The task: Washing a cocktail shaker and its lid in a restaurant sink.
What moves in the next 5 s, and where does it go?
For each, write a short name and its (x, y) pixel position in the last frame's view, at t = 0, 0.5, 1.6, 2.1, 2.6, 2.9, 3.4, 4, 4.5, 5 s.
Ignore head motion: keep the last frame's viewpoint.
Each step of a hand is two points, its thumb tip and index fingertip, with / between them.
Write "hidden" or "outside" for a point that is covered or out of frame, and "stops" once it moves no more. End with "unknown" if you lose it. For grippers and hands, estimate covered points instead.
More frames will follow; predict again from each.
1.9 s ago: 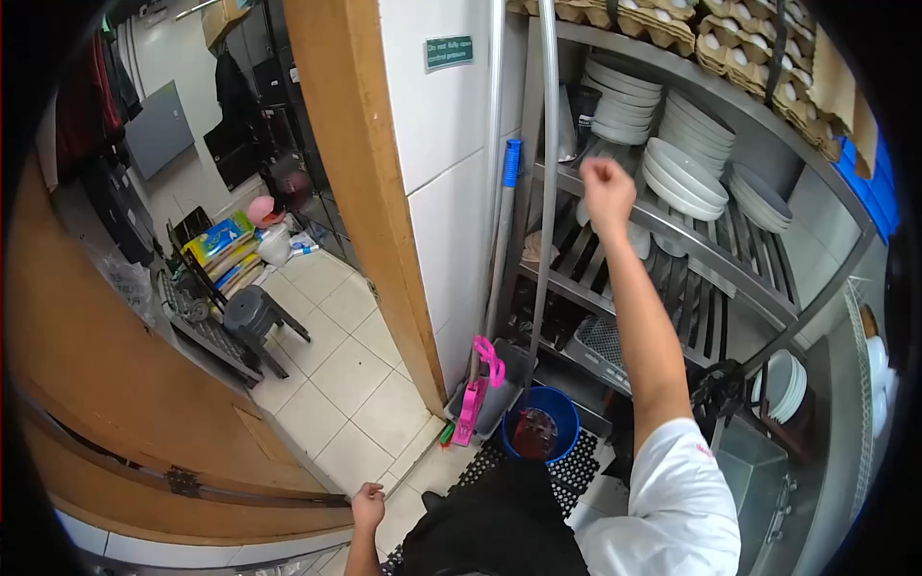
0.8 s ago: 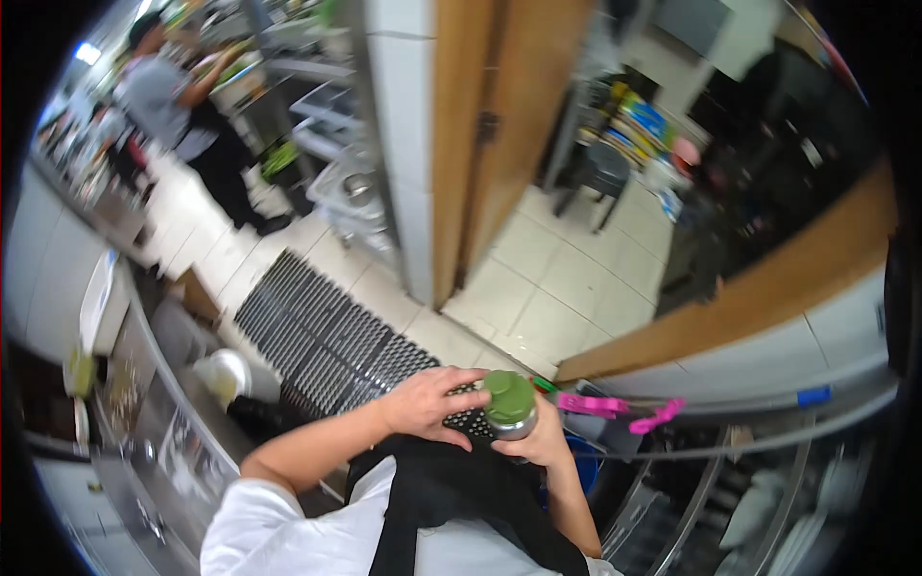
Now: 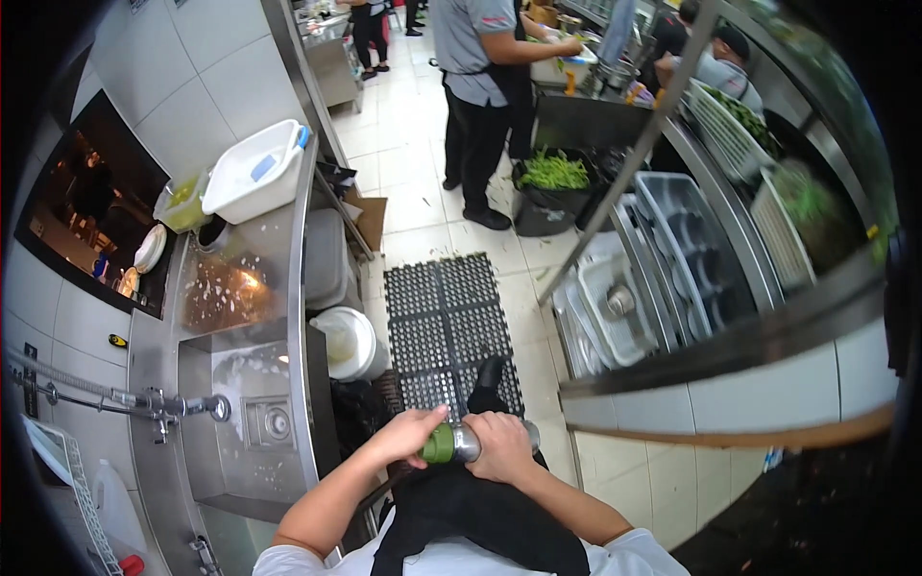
stainless steel shaker bottle: (487, 441) (436, 232) (358, 49) (353, 54) (382, 42) (357, 40) (314, 44) (290, 64) (259, 80) (230, 89)
green shaker lid: (438, 444) (402, 256) (344, 104) (307, 116) (248, 66) (262, 61) (342, 70) (370, 93) (276, 111) (241, 116)
wooden door with narrow window: hidden hidden (162, 140) (162, 140) (159, 143) (166, 137) (263, 321) stops
left hand: (443, 408)/(441, 436) (419, 263)/(398, 240) (350, 100)/(348, 103) (302, 108)/(287, 120) (248, 58)/(241, 64) (257, 56)/(253, 59) (341, 70)/(328, 75) (362, 100)/(363, 100) (268, 116)/(270, 116) (233, 120)/(236, 120)
right hand: (472, 454)/(470, 421) (439, 262)/(417, 235) (351, 56)/(360, 45) (353, 60)/(351, 52) (378, 47)/(383, 40) (359, 43)/(356, 40) (320, 47)/(309, 46) (298, 63)/(284, 69) (267, 81)/(254, 85) (234, 92)/(226, 92)

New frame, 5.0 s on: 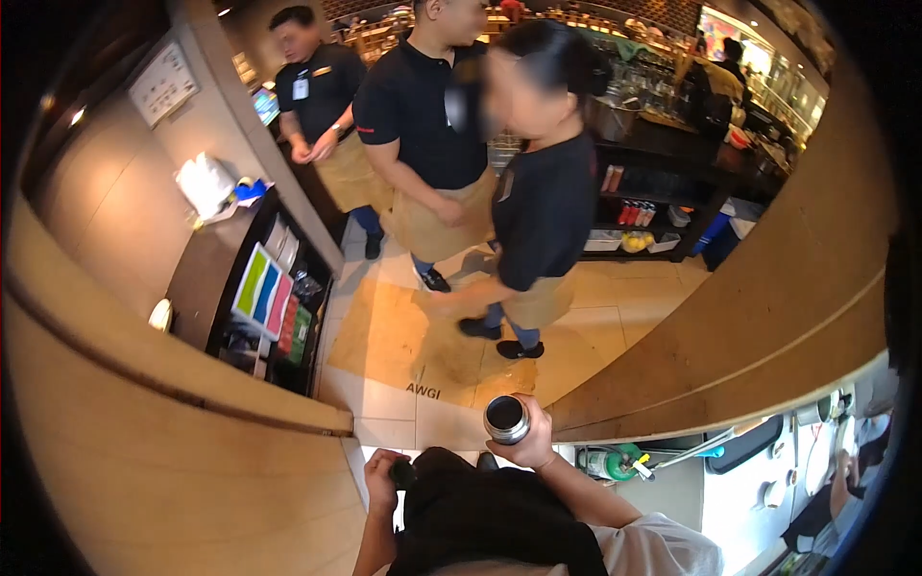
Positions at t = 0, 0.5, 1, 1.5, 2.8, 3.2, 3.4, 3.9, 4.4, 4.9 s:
stainless steel shaker bottle: (507, 420) (556, 281) (589, 209) (658, 177) (788, 192) (794, 203) (810, 232) (825, 241) (825, 211) (806, 180)
green shaker lid: (402, 472) (448, 355) (483, 262) (597, 173) (739, 166) (772, 186) (795, 204) (809, 203) (799, 193) hidden
left hand: (388, 454)/(399, 457) (455, 347)/(459, 354) (488, 259)/(490, 268) (594, 175)/(594, 168) (733, 169)/(733, 174) (767, 192)/(768, 196) (793, 211)/(793, 216) (806, 214)/(801, 206) (794, 201)/(794, 194) (784, 177)/(777, 169)
right hand: (490, 439)/(510, 399) (530, 308)/(567, 285) (565, 234)/(597, 224) (633, 199)/(660, 195) (775, 202)/(788, 208) (783, 215)/(794, 219) (799, 241)/(809, 249) (816, 253)/(824, 252) (820, 224)/(824, 218) (800, 190)/(802, 182)

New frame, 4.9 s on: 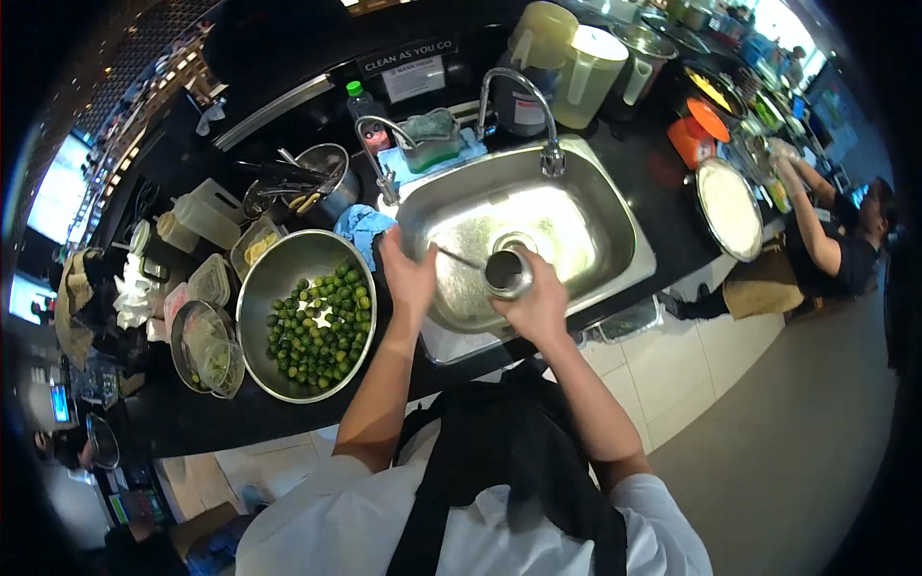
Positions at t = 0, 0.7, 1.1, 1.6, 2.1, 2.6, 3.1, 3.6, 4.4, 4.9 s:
stainless steel shaker bottle: (507, 274) (467, 237) stops
left hand: (432, 249)/(398, 230) (375, 179)/(380, 180) (392, 182)/(376, 191) (388, 183)/(378, 188) (387, 176)/(376, 179) (375, 179)/(364, 176) (501, 313)/(495, 295) (493, 303)/(488, 301) (499, 186)/(490, 166) (477, 131)/(466, 119)
right hand: (495, 297)/(519, 250) (458, 268)/(468, 231) (454, 273)/(464, 234) (466, 274)/(479, 234) (547, 303)/(554, 293) (541, 516)/(544, 518) (567, 496)/(567, 499) (593, 477)/(593, 478) (616, 442)/(613, 444) (594, 448)/(597, 450)

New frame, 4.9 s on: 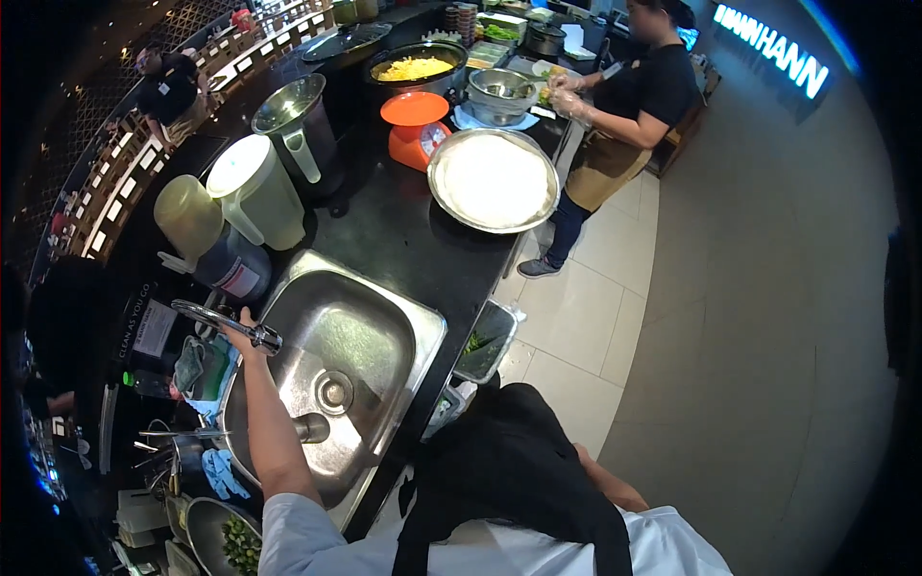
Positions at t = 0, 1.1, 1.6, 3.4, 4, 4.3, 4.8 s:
left hand: (237, 308)/(223, 305) (308, 351)/(325, 337) (322, 364)/(315, 365) (328, 418)/(334, 415) (363, 412)/(358, 415) (360, 450)/(360, 454) (359, 444)/(359, 447)
right hand: (553, 457)/(560, 452) (374, 355)/(375, 355) (309, 344)/(305, 355) (365, 390)/(375, 388) (369, 388)/(367, 375) (383, 392)/(380, 379) (384, 395)/(387, 382)

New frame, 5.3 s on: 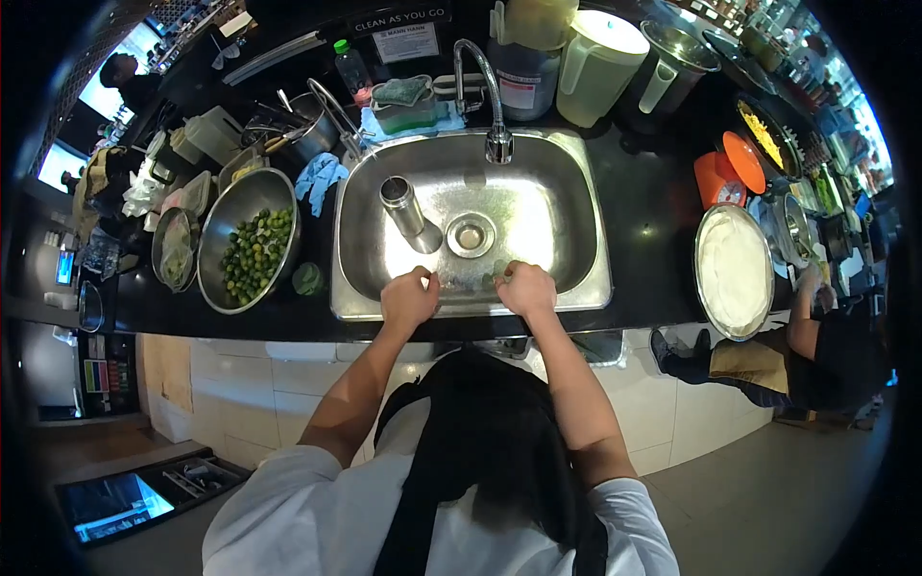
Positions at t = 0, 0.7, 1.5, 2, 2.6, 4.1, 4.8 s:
stainless steel shaker bottle: (403, 207) (403, 207) (403, 207) (403, 207) (403, 207) (459, 237) (623, 378)
left hand: (436, 275)/(428, 278) (424, 273)/(419, 275) (445, 285)/(437, 287) (393, 222)/(373, 209) (376, 145)/(355, 142) (359, 128)/(355, 145) (359, 129)/(348, 138)
right hand: (500, 281)/(510, 276) (494, 279)/(505, 275) (509, 280)/(519, 277) (503, 285)/(512, 281) (501, 293)/(511, 285) (440, 265)/(474, 216) (546, 365)/(650, 334)

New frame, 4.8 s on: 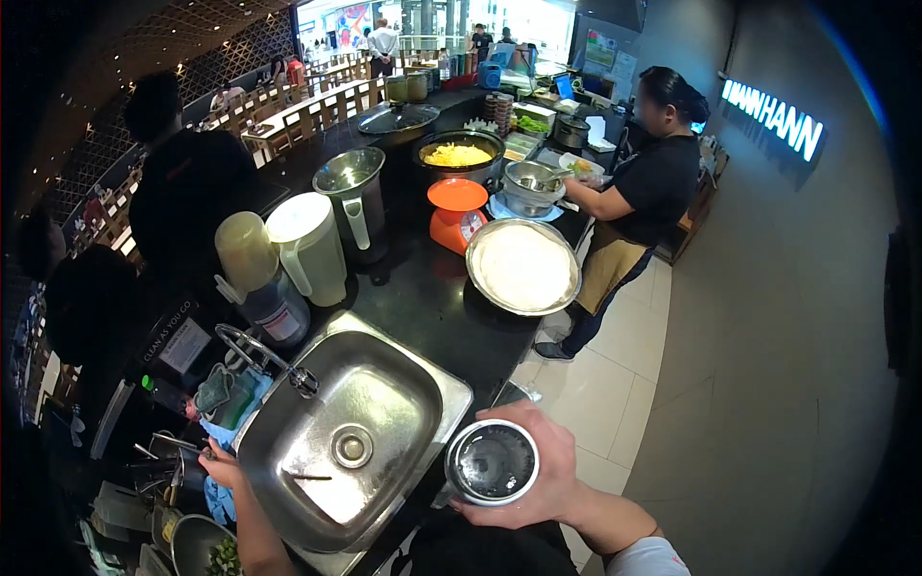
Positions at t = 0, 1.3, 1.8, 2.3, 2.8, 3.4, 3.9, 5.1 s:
stainless steel shaker bottle: (490, 464) (615, 520) hidden hidden hidden hidden hidden (389, 401)
left hand: (211, 437)/(209, 448) (321, 422)/(299, 413) (287, 360)/(266, 341) (273, 365)/(256, 354) (277, 362)/(264, 350) (284, 367)/(267, 359) (285, 368)/(266, 357) (350, 551)/(343, 545)
right hand: (457, 494)/(484, 419) (600, 557)/(623, 501) unknown

